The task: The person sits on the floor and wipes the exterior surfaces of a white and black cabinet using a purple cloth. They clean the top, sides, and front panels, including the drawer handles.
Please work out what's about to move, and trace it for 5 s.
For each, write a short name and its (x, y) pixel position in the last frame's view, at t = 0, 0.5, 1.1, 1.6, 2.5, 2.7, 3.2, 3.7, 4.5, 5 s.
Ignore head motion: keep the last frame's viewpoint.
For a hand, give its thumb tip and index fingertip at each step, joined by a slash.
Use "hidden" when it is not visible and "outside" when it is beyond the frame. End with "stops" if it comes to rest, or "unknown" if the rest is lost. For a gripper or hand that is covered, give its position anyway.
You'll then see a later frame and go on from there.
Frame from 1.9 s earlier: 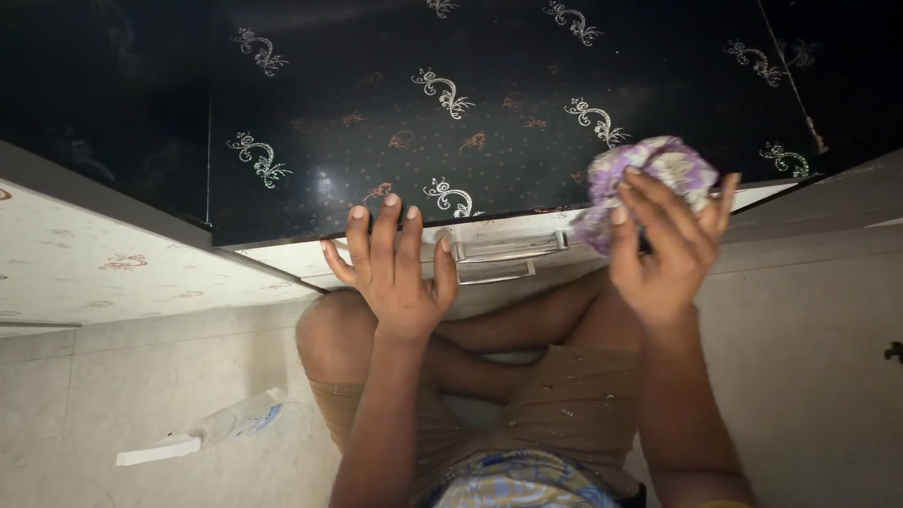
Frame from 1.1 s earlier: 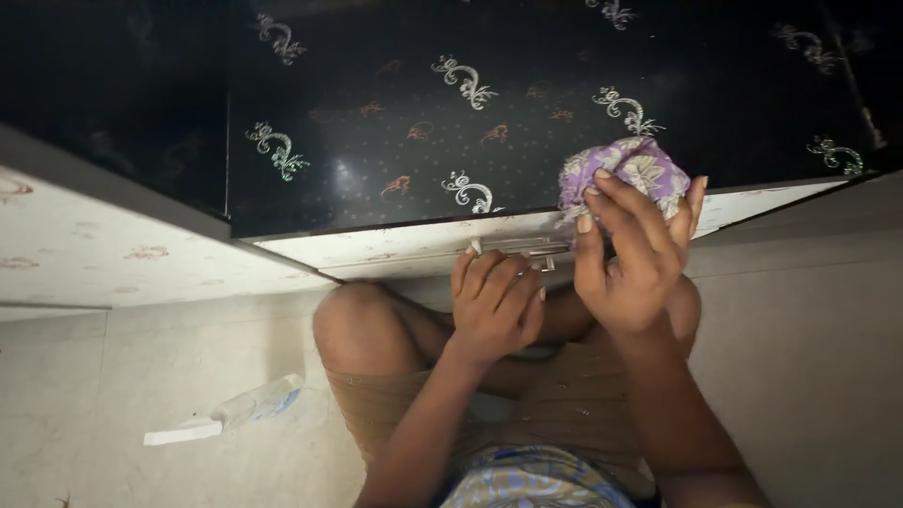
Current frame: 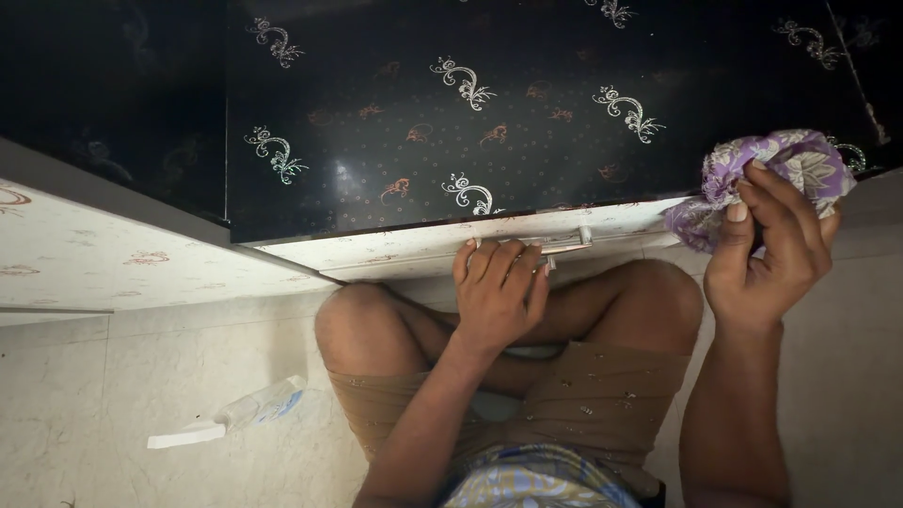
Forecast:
purple floral cloth: (769, 178) (776, 176) (668, 184) (746, 189) (726, 193) (726, 189) (727, 199) (719, 193) (690, 212) (793, 196)
white patterned drawer with metal handle: (526, 229) (531, 228) (535, 231) (536, 234) (540, 228) (543, 225) (547, 237) (544, 241) (553, 238) (549, 232)
left hand: (543, 266)/(537, 246) (546, 261)/(539, 249) (542, 264)/(538, 252) (547, 269)/(543, 255) (558, 256)/(542, 228) (561, 248)/(540, 212) (561, 237)/(538, 205) (542, 237)/(532, 231) (546, 233)/(541, 225) (537, 234)/(537, 224)
right hand: (738, 199)/(737, 191) (743, 201)/(746, 183) (648, 212)/(644, 198) (709, 213)/(711, 198) (712, 216)/(705, 205) (708, 216)/(703, 209) (711, 226)/(702, 215) (700, 227)/(697, 215) (651, 232)/(652, 216) (755, 210)/(754, 193)

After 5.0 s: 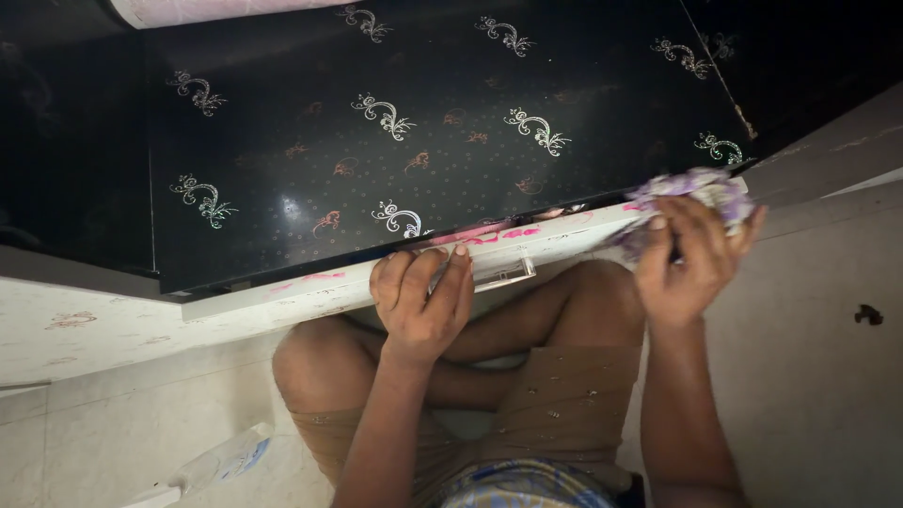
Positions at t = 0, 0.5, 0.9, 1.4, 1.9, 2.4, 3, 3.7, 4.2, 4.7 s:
purple floral cloth: (689, 200) (731, 194) (636, 217) (685, 205) (673, 233) (613, 255) (646, 252) (621, 233) (600, 249) (587, 256)
right hand: (660, 216)/(657, 201) (704, 214)/(701, 197) (613, 237)/(610, 218) (662, 217)/(667, 198) (696, 228)/(726, 203) (616, 259)/(629, 239) (645, 254)/(672, 238) (606, 252)/(650, 236) (600, 255)/(612, 241) (598, 263)/(610, 250)

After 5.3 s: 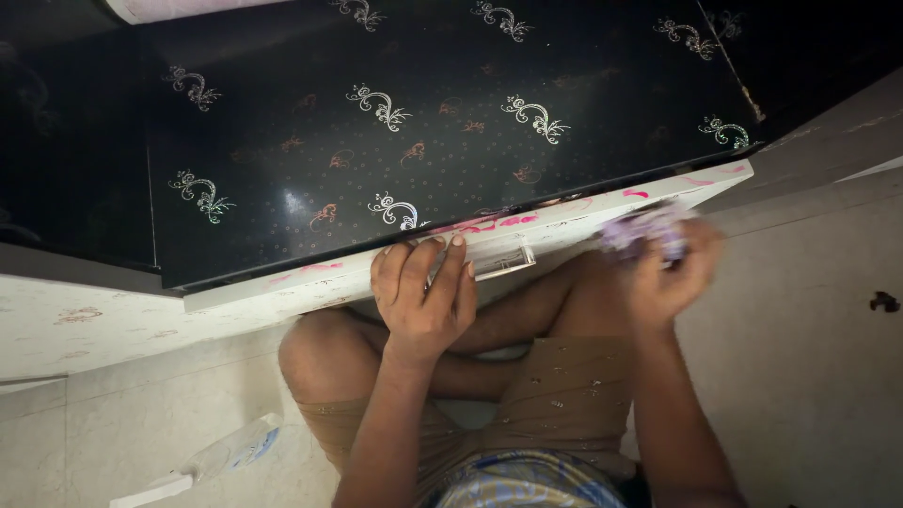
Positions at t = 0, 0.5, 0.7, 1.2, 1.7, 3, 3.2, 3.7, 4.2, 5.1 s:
purple floral cloth: (643, 233) (566, 240) (626, 220) (631, 207) (559, 219) (733, 187) (726, 212) (649, 244) (560, 272) (551, 215)
white patterned drawer with metal handle: (477, 244) (476, 245) (475, 245) (472, 248) (468, 254) (473, 248) (474, 246) (474, 244) (471, 249) (464, 257)
right hand: (655, 232)/(674, 223) (584, 246)/(604, 231) (626, 219)/(649, 204) (630, 217)/(650, 195) (562, 234)/(564, 206) (739, 204)/(743, 173) (742, 201)/(746, 182) (661, 230)/(649, 206) (579, 264)/(558, 252) (549, 239)/(550, 213)

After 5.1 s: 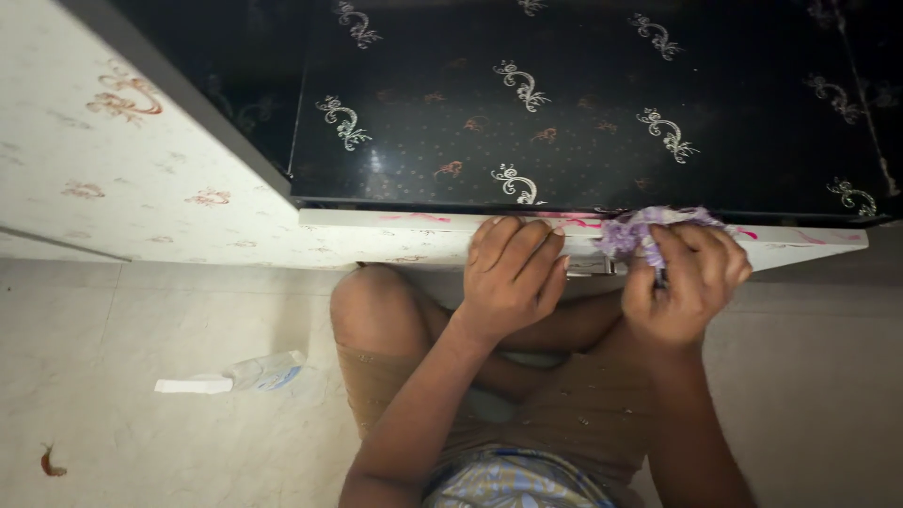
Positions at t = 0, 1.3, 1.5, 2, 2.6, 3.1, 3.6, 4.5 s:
purple floral cloth: (652, 233) (358, 245) (314, 249) (284, 258) (384, 260) (359, 268) (376, 261) (445, 263)
white patterned drawer with metal handle: (571, 244) (521, 252) (520, 251) (519, 245) (512, 248) (510, 246) (520, 241) (525, 246)
left hand: (563, 254)/(560, 233) (325, 274)/(308, 265) (325, 274)/(310, 265) (327, 273)/(310, 264) (328, 274)/(312, 264) (316, 284)/(311, 265) (314, 292)/(314, 266) (360, 271)/(370, 270)
right hand: (642, 255)/(652, 230) (374, 267)/(361, 241) (335, 273)/(312, 245) (296, 275)/(283, 271) (388, 291)/(372, 282) (354, 291)/(341, 276) (372, 290)/(355, 278) (449, 278)/(436, 279)

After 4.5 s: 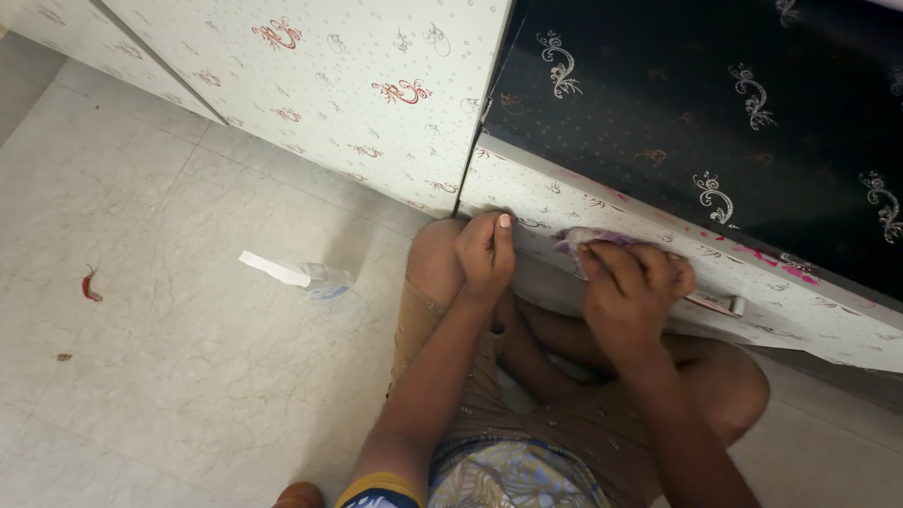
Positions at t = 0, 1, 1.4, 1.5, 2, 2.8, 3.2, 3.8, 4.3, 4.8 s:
purple floral cloth: (600, 244) (542, 228) (541, 247) (555, 231) (540, 265) (726, 263) (819, 296) (666, 217) (551, 157) (718, 244)
white patterned drawer with metal handle: (694, 262) (696, 264) (702, 264) (699, 261) (699, 268) (703, 260) (723, 267) (705, 266) (694, 268) (709, 276)
left hand: (504, 217)/(509, 220) (489, 217)/(503, 216) (490, 214)/(506, 218) (490, 214)/(506, 218) (492, 216)/(508, 220) (636, 307)/(642, 289) (675, 303)/(679, 271) (650, 315)/(655, 280) (644, 310)/(646, 279) (650, 316)/(660, 281)
right hand: (595, 260)/(584, 255) (542, 249)/(538, 243) (544, 257)/(538, 245) (552, 250)/(547, 243) (545, 276)/(536, 259) (737, 290)/(761, 263) (846, 309)/(881, 297) (649, 245)/(663, 211) (543, 186)/(538, 154) (706, 275)/(712, 236)

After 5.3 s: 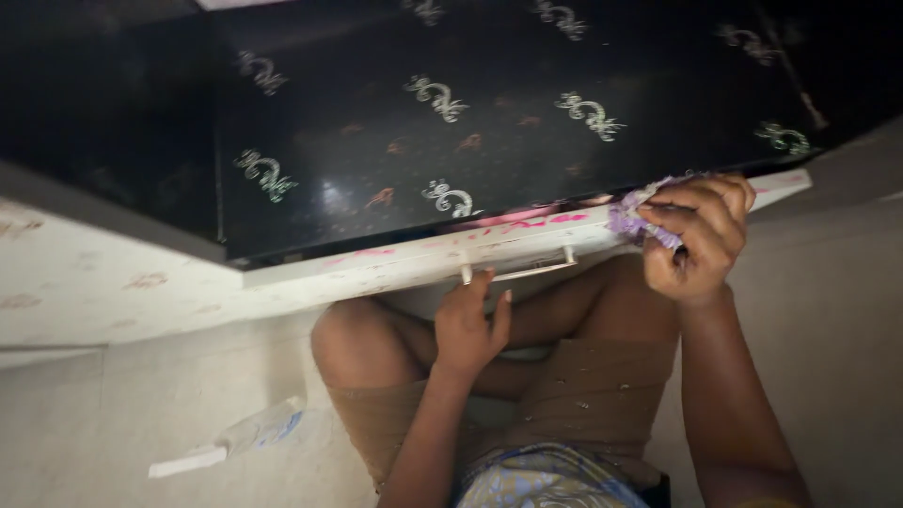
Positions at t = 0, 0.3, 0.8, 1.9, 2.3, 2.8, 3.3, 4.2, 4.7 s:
purple floral cloth: (649, 212) (760, 200) (744, 223) (599, 264) (528, 274) (437, 276) (359, 307) (377, 350) (488, 324)
white patterned drawer with metal handle: (519, 243) (516, 247) (511, 245) (510, 243) (510, 234) (502, 227) (492, 230) (500, 231) (500, 231)
left hand: (505, 295)/(490, 270) (507, 298)/(490, 272) (507, 297)/(487, 273) (505, 295)/(482, 267) (499, 293)/(480, 265) (483, 290)/(465, 265) (485, 296)/(459, 275) (459, 335)/(434, 301) (454, 347)/(427, 308)
right hand: (656, 231)/(649, 215) (763, 211)/(755, 196) (743, 227)/(778, 208) (606, 255)/(598, 239) (524, 270)/(518, 255) (452, 275)/(433, 268) (361, 297)/(353, 290) (385, 345)/(372, 324) (512, 320)/(492, 294)

